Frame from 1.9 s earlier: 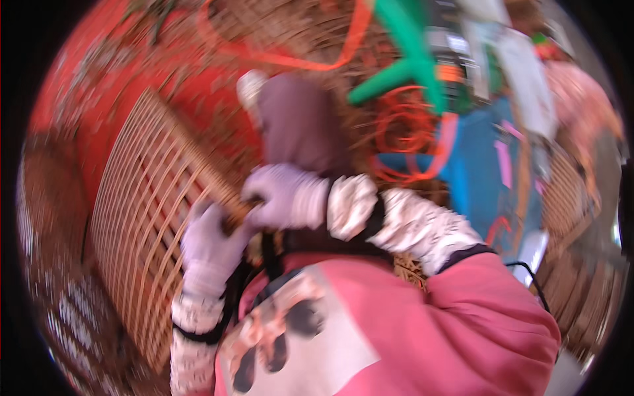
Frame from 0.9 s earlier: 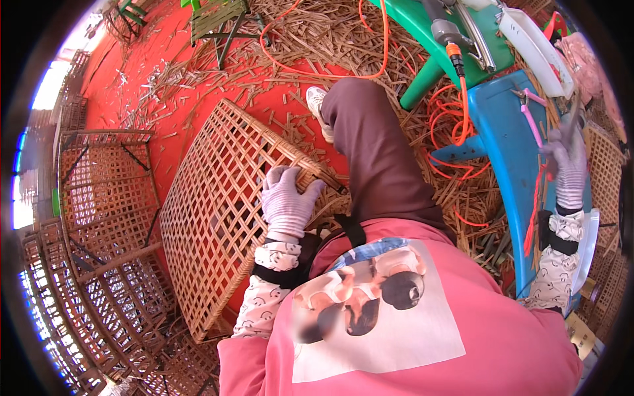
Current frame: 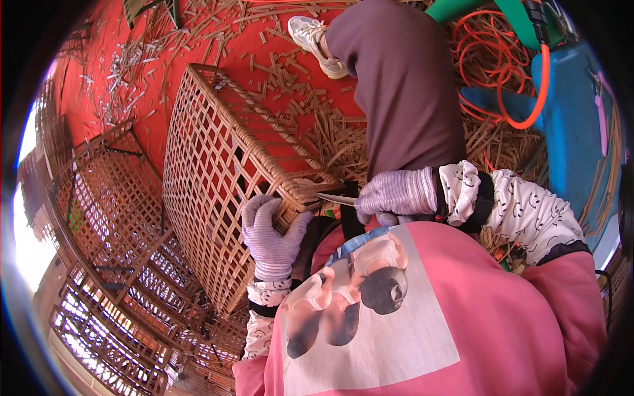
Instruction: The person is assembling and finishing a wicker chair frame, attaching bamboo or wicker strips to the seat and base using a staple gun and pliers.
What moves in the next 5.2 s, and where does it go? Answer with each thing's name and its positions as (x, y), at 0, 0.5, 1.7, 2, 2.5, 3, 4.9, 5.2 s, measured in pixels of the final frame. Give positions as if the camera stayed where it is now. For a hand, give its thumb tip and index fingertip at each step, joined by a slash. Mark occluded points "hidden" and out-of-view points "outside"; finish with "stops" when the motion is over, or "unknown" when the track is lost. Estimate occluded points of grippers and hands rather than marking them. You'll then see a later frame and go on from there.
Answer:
woven wicker lattice panel: (220, 178) (206, 214) (211, 262) (208, 271) (217, 275) (217, 280) (205, 256) (216, 248)
pointed metal weaving tool with red cord: (349, 201) (321, 197) (235, 183) (239, 280) (255, 292) (256, 300) (245, 241) (326, 175)
left hand: (302, 214)/(276, 202) (259, 266)/(234, 257) (238, 304)/(247, 291) (242, 307)/(251, 294) (263, 303)/(275, 293) (258, 302)/(267, 291) (268, 281)/(253, 277) (292, 272)/(263, 259)
right hand: (364, 215)/(370, 226) (325, 223)/(345, 201) (253, 193)/(235, 178) (252, 288)/(241, 276) (268, 302)/(258, 288) (275, 308)/(260, 292) (261, 256)/(247, 237) (329, 203)/(334, 183)

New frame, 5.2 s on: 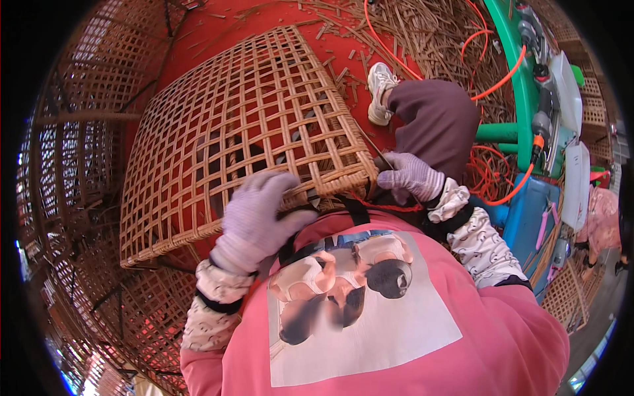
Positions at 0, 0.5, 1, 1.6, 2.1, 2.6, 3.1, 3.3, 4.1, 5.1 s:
woven wicker lattice panel: (233, 139) (267, 120) (298, 113) (304, 115) (285, 118) (270, 116) (267, 128) (260, 132) (245, 135) (269, 124)
pointed metal weaving tool with red cord: (383, 158) (379, 154) (381, 205) (375, 199) (368, 197) (374, 199) (373, 195) (378, 202) (380, 217) (368, 193)
left hand: (304, 213)/(288, 180) (354, 193)/(336, 162) (347, 195)/(333, 173) (355, 184)/(340, 166) (354, 189)/(335, 173) (354, 197)/(338, 178) (358, 188)/(341, 168) (357, 182)/(339, 169) (355, 183)/(340, 168) (353, 189)/(331, 173)
right hand: (378, 176)/(374, 171) (377, 169)/(373, 176) (396, 213)/(392, 228) (370, 209)/(369, 222) (360, 207)/(357, 215) (360, 207)/(368, 219) (364, 201)/(369, 211) (365, 189)/(371, 208) (361, 196)/(365, 204) (359, 194)/(365, 209)

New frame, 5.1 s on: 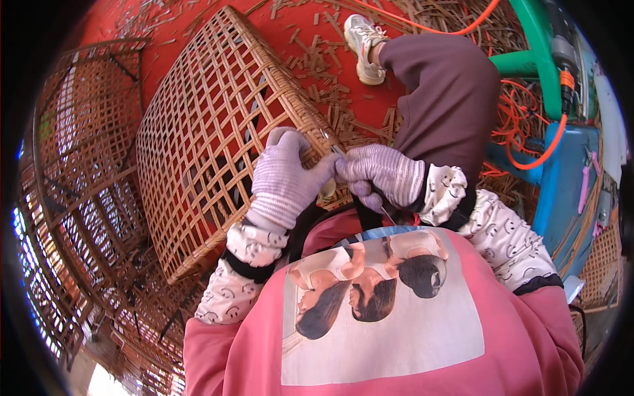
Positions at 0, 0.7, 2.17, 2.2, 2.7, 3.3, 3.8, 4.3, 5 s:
woven wicker lattice panel: (213, 134) (172, 195) (187, 214) (186, 214) (189, 213) (191, 214) (192, 210) (191, 216) (190, 218)
pointed metal weaving tool with red cord: (347, 160) (316, 191) (283, 204) (284, 204) hidden hidden hidden hidden hidden
left hand: (332, 159)/(302, 150) (255, 240)/(224, 233) (271, 275)/(247, 261) (271, 274)/(247, 261) (274, 275)/(252, 263) (277, 276)/(253, 263) (279, 274)/(250, 260) (279, 272)/(249, 258) (283, 259)/(250, 252)
right hand: (335, 165)/(349, 179) (328, 194)/(334, 202) (274, 257)/(294, 258) (274, 256)/(294, 256) (280, 257)/(295, 248) (284, 250)/(294, 234) (282, 248)/(294, 225) (276, 254)/(297, 246) (265, 256)/(288, 263)

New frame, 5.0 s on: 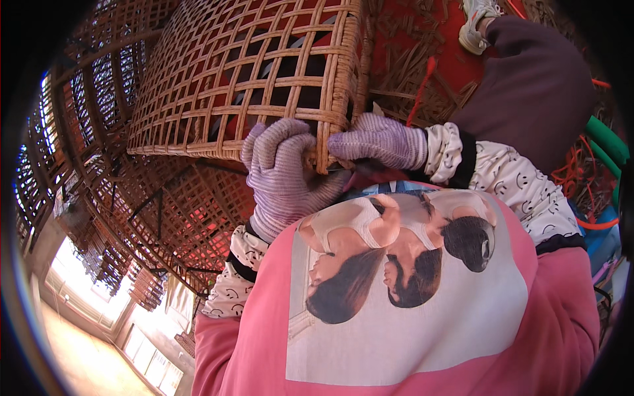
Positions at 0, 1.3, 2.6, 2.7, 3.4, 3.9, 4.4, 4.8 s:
woven wicker lattice panel: (243, 67) (243, 45) (199, 40) (201, 35) (241, 3) (237, 9) (207, 35) (203, 74)
pointed metal weaving tool with red cord: hidden hidden hidden hidden (410, 27) (353, 2) (329, 27) (276, 126)
left hand: (340, 167)/(309, 141) (339, 140)/(330, 112) (188, 103)/(186, 107) (189, 104)/(187, 108) (321, 47)/(302, 35) (224, 100)/(189, 104) (147, 125)/(134, 119) (188, 173)/(161, 158)
right hand: (325, 154)/(342, 174) (362, 153)/(380, 104) (424, 78)/(409, 28) (418, 80)/(409, 28) (381, 44)/(392, 40) (386, 3)/outside (356, 37)/(328, 17) (302, 128)/(279, 107)

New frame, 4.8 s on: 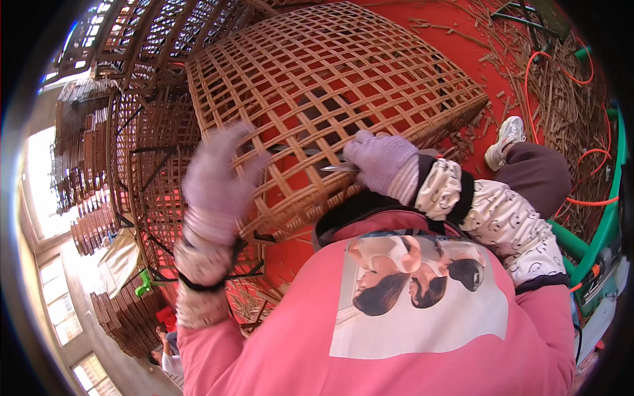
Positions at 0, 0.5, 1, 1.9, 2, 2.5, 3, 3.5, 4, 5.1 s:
woven wicker lattice panel: (317, 94) (317, 88) (305, 120) (335, 110) (336, 111) (396, 69) (353, 50) (327, 55) (311, 76) (319, 118)
pointed metal weaving tool with red cord: (343, 167) (369, 90) (391, 97) hidden hidden hidden hidden hidden (328, 105) hidden
left hand: (261, 157)/(245, 128) (304, 211)/(288, 212) (257, 213)/(243, 199) (366, 174)/(347, 148) (367, 175)/(349, 150) (328, 80)/(323, 72) (364, 189)/(358, 155) (268, 170)/(265, 137) (287, 169)/(269, 155) (335, 185)/(328, 166)
right hand: (360, 179)/(354, 156) (380, 120)/(376, 84) (400, 140)/(391, 104) (452, 82)/(454, 86) (450, 84)/(449, 88) (448, 193)/(448, 180) (433, 138)/(435, 113) (398, 126)/(387, 103) (341, 123)/(339, 103) (418, 157)/(416, 125)

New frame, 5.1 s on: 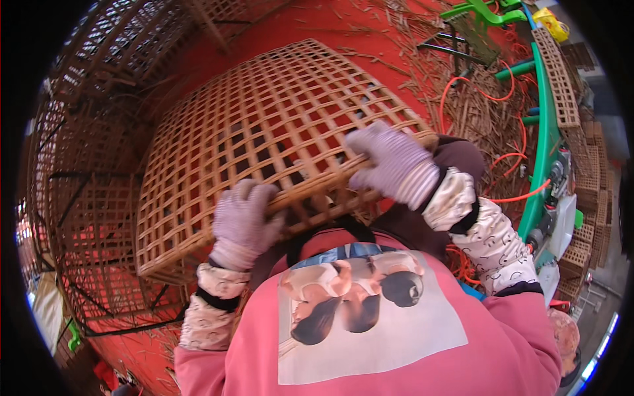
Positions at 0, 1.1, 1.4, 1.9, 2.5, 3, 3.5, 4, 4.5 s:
woven wicker lattice panel: (263, 144) (272, 139) (256, 142) (291, 120) (275, 19) outside outside outside outside
pointed metal weaving tool with red cord: hidden hidden hidden hidden (430, 167) (399, 27) (399, 12) (360, 33) (412, 132)
left hand: (276, 215)/(270, 194) (316, 219)/(318, 200) (161, 254)/(161, 257) (183, 231)/(175, 218) (144, 89)/(162, 83) (104, 35)/(90, 46) (95, 75)/(103, 70) (133, 14)/(117, 21) (175, 42)/(155, 40)
right hand: (362, 183)/(359, 152) (378, 128)/(384, 133) (355, 130)/(358, 136) (419, 148)/(414, 149) (453, 112)/(427, 103) outside outside (344, 26)/(341, 35) (407, 130)/(402, 137)

